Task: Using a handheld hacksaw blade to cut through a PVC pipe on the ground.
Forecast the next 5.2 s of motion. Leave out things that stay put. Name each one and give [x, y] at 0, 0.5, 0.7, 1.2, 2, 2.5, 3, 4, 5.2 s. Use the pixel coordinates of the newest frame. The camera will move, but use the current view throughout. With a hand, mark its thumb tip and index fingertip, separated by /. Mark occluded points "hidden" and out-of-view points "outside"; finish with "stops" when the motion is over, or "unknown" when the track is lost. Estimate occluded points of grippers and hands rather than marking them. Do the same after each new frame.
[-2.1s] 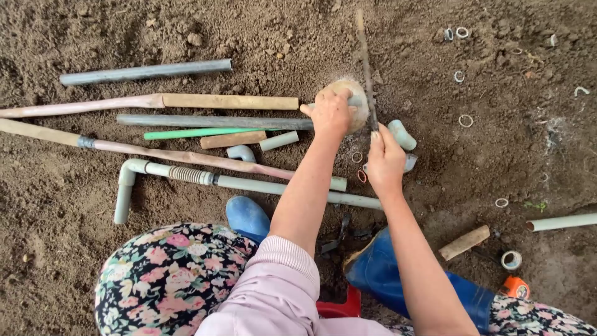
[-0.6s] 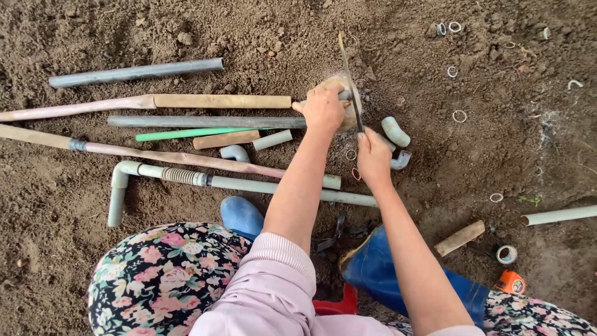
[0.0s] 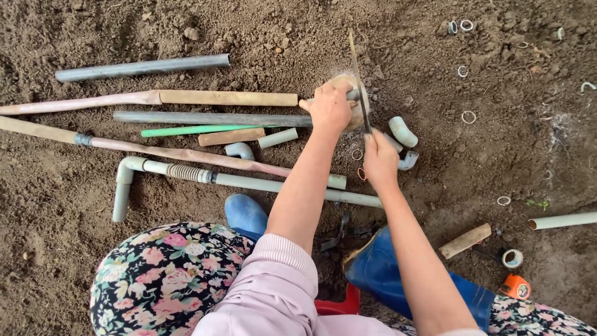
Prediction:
hacksaw blade: [360, 86] [363, 110] [365, 127] [359, 70] [362, 94] [363, 87] [360, 86] [360, 84] [358, 78]
right hand: [366, 135]/[368, 130] [370, 161]/[371, 152] [376, 182]/[376, 173] [366, 114]/[364, 107] [366, 143]/[367, 136] [364, 138]/[367, 130] [365, 134]/[369, 126] [374, 130]/[371, 123] [371, 123]/[369, 115]

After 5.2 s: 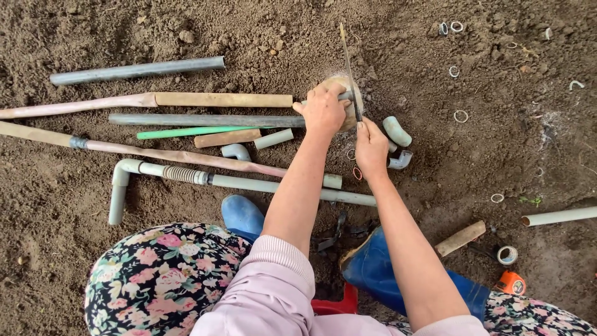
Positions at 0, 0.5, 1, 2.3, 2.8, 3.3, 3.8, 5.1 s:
hacksaw blade: [352, 78] [357, 114] [357, 122] [350, 72] [358, 121] [349, 66] [358, 124] [350, 80]
right hand: [365, 122]/[363, 115] [370, 169]/[369, 161] [371, 177]/[372, 168] [359, 118]/[359, 113] [370, 175]/[368, 167] [357, 113]/[358, 110] [370, 177]/[369, 169] [361, 124]/[361, 119]

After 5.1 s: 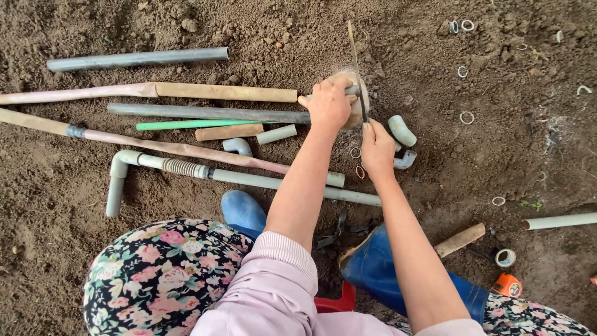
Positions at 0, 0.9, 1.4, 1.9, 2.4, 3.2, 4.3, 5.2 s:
hacksaw blade: [358, 77] [359, 75] [365, 121] [360, 73] [362, 77] [361, 76] [362, 88] [356, 79]
right hand: [368, 122]/[367, 117] [373, 125]/[371, 116] [377, 178]/[376, 165] [368, 125]/[368, 113] [371, 129]/[370, 115] [368, 127]/[369, 114] [367, 143]/[367, 130] [371, 128]/[369, 118]

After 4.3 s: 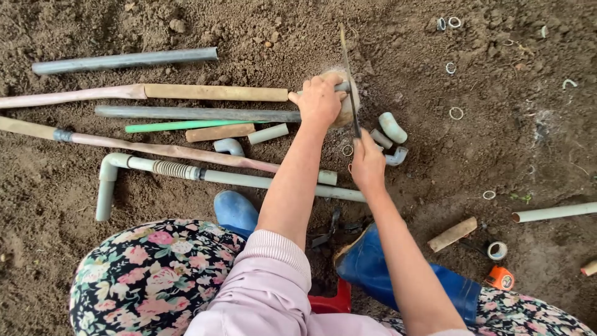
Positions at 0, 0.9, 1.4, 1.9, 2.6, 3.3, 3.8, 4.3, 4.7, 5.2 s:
hacksaw blade: [351, 85] [345, 77] [351, 118] [341, 66] [349, 108] [350, 102] [350, 115] [343, 68] [351, 107] [344, 70]
right hand: [357, 140]/[357, 127] [361, 125]/[359, 115] [367, 172]/[367, 160] [353, 110]/[356, 103] [361, 161]/[361, 149] [360, 159]/[360, 145] [364, 170]/[364, 160] [356, 113]/[354, 105] [362, 160]/[360, 148] [354, 113]/[357, 104]

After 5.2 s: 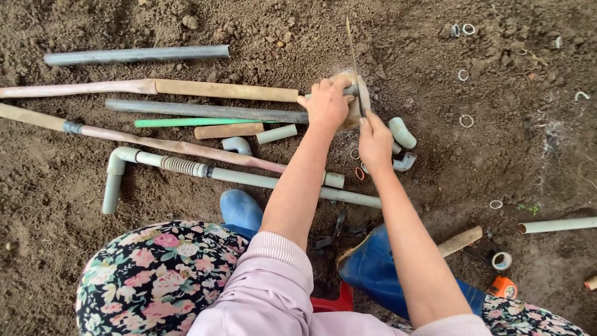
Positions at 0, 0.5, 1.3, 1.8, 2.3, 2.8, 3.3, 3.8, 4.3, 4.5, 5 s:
hacksaw blade: [356, 72] [361, 111] [359, 72] [363, 80] [363, 116] [362, 81] [356, 118] [349, 65] [360, 114] [361, 123] [353, 66]
right hand: [365, 116]/[368, 107] [370, 167]/[370, 154] [370, 119]/[369, 110] [371, 128]/[365, 121] [372, 173]/[370, 165] [368, 129]/[368, 122] [364, 174]/[365, 164] [360, 109]/[361, 101] [366, 170]/[368, 158] [370, 178]/[373, 168] [360, 114]/[364, 106]

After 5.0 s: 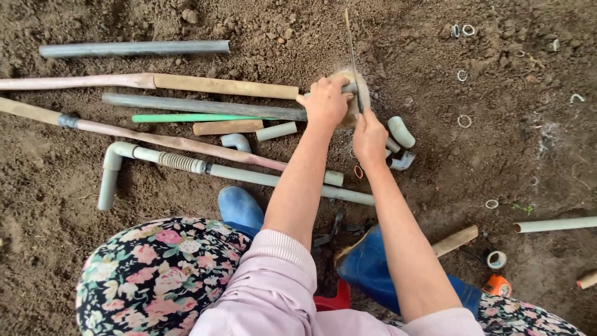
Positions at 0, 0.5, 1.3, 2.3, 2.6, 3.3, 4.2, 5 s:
hacksaw blade: [354, 65] [361, 124] [353, 68] [356, 70] [364, 90] [364, 117] [361, 102] [382, 150]
right hand: [360, 114]/[364, 106] [369, 181]/[371, 169] [360, 116]/[365, 108] [360, 117]/[366, 110] [360, 138]/[365, 129] [367, 174]/[367, 162] [366, 156]/[363, 147] [394, 202]/[393, 183]

